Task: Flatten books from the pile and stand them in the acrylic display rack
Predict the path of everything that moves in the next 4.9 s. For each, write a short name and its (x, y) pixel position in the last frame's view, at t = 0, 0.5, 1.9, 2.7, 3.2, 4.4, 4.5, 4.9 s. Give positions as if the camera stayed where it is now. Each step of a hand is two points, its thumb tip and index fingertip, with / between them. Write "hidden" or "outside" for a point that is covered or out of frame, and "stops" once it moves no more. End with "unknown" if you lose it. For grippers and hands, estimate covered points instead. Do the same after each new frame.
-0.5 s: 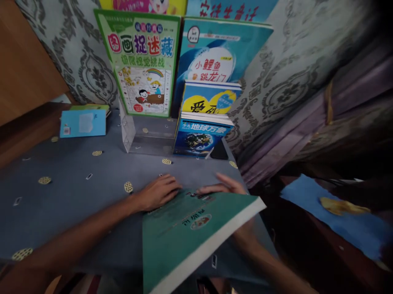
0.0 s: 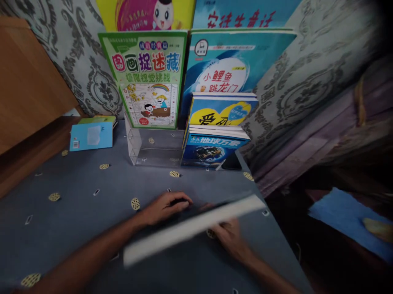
teal Journey to the West (西游记) paperback: (193, 226) (199, 220) (213, 222) (213, 222) (213, 222) (211, 224) (211, 223) (206, 223)
right hand: (205, 216)/(198, 219) (219, 225)/(214, 226) (198, 209)/(191, 192) (210, 197)/(207, 184) (224, 187)/(216, 178) (225, 186)/(216, 179) (224, 185)/(215, 179) (222, 188)/(215, 179)

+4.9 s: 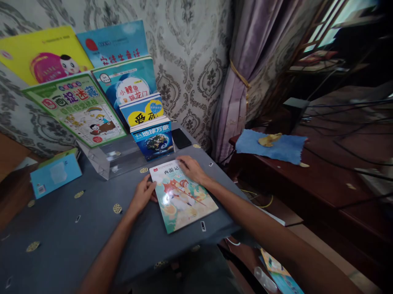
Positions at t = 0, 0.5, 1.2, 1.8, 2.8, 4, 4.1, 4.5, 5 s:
left hand: (157, 181)/(155, 174) (156, 183)/(156, 173) (155, 183)/(156, 174) (156, 183)/(156, 174) (156, 184)/(156, 175) (146, 183)/(150, 171) (147, 183)/(151, 172) (150, 184)/(152, 173) (153, 185)/(154, 174)
right hand: (179, 163)/(174, 159) (174, 172)/(166, 168) (184, 163)/(178, 160) (194, 178)/(185, 172) (208, 212)/(196, 204) (153, 212)/(146, 200) (153, 208)/(147, 195) (174, 182)/(171, 171) (181, 173)/(178, 167)

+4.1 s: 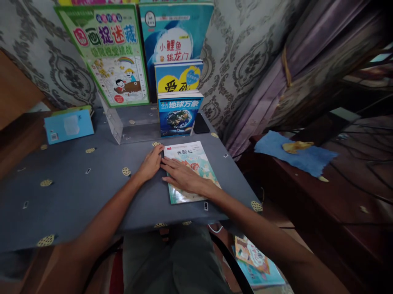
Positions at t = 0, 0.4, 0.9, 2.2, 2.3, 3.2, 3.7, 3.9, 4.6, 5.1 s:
teal Journey to the West (西游记) paperback: (190, 171) (190, 171) (190, 171) (187, 172) (187, 172) (189, 183) (185, 179) stops
left hand: (159, 156)/(165, 146) (162, 157)/(165, 147) (166, 158)/(169, 149) (169, 154)/(171, 150) (168, 153)/(170, 148) (161, 191)/(178, 191) (159, 194)/(176, 189) (163, 175)/(169, 168) (162, 166)/(168, 158) (163, 165)/(167, 158)
right hand: (162, 179)/(157, 166) (186, 161)/(185, 150) (196, 155)/(192, 149) (200, 146)/(195, 147) (199, 146)/(195, 149) (215, 194)/(202, 187) (214, 187)/(198, 182) (195, 176)/(179, 169) (160, 167)/(157, 153) (184, 159)/(183, 148)

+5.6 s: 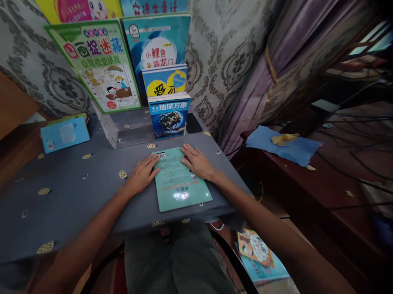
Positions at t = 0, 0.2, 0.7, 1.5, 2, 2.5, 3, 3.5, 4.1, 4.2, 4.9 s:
teal Journey to the West (西游记) paperback: (179, 178) (179, 178) (179, 178) (180, 188) (185, 204) (191, 186) (173, 147) (175, 157) (179, 163) stops
left hand: (160, 168)/(161, 159) (159, 169)/(161, 159) (160, 170)/(161, 159) (166, 226)/(168, 186) (163, 235)/(172, 203) (157, 193)/(168, 179) (136, 138)/(151, 137) (147, 135)/(159, 137) (157, 150)/(155, 150) (156, 152)/(155, 152) (164, 159)/(163, 151)
right hand: (182, 160)/(179, 149) (183, 167)/(180, 154) (189, 187)/(180, 173) (202, 211)/(185, 201) (207, 228)/(193, 215) (211, 198)/(199, 177) (192, 138)/(181, 136) (186, 138)/(181, 143) (185, 144)/(184, 151) (185, 145)/(186, 152) (192, 149)/(192, 143)

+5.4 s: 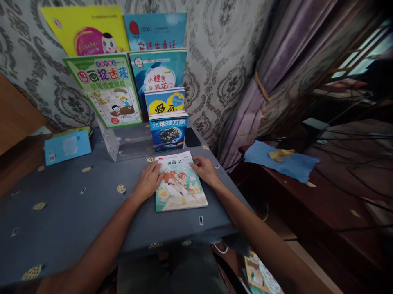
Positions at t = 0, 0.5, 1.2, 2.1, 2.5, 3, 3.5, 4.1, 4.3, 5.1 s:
left hand: (162, 173)/(162, 166) (159, 170)/(162, 166) (158, 167)/(164, 161) (164, 163)/(163, 162) (179, 161)/(181, 161) (183, 161)/(189, 161) (187, 166)/(192, 161) (193, 177)/(197, 171) (196, 185)/(201, 181) (196, 207)/(205, 206)
right hand: (190, 163)/(189, 160) (186, 165)/(180, 162) (160, 168)/(155, 158) (172, 166)/(170, 158) (191, 155)/(185, 151) (192, 154)/(187, 149) (194, 154)/(188, 149) (192, 156)/(187, 153) (193, 159)/(187, 157) (213, 208)/(201, 197)

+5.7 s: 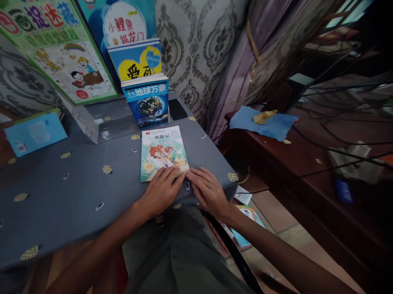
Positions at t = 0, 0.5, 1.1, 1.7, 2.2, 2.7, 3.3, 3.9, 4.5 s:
teal Journey to the West (西游记) paperback: (163, 153) (163, 153) (163, 153) (163, 153) (165, 155) (161, 169) (122, 161) (110, 148) outside
left hand: (179, 185)/(187, 174) (156, 190)/(161, 177) (155, 194)/(160, 182) (145, 180)/(148, 171) (145, 153)/(141, 146) (136, 163)/(142, 159) (91, 172)/(99, 156) (81, 151)/(90, 142) outside
right hand: (194, 184)/(182, 174) (194, 183)/(182, 177) (166, 191)/(152, 180) (164, 176)/(157, 168) (175, 155)/(173, 147) (175, 161)/(177, 148) (149, 150)/(146, 140) (133, 138)/(127, 125) (35, 17)/outside

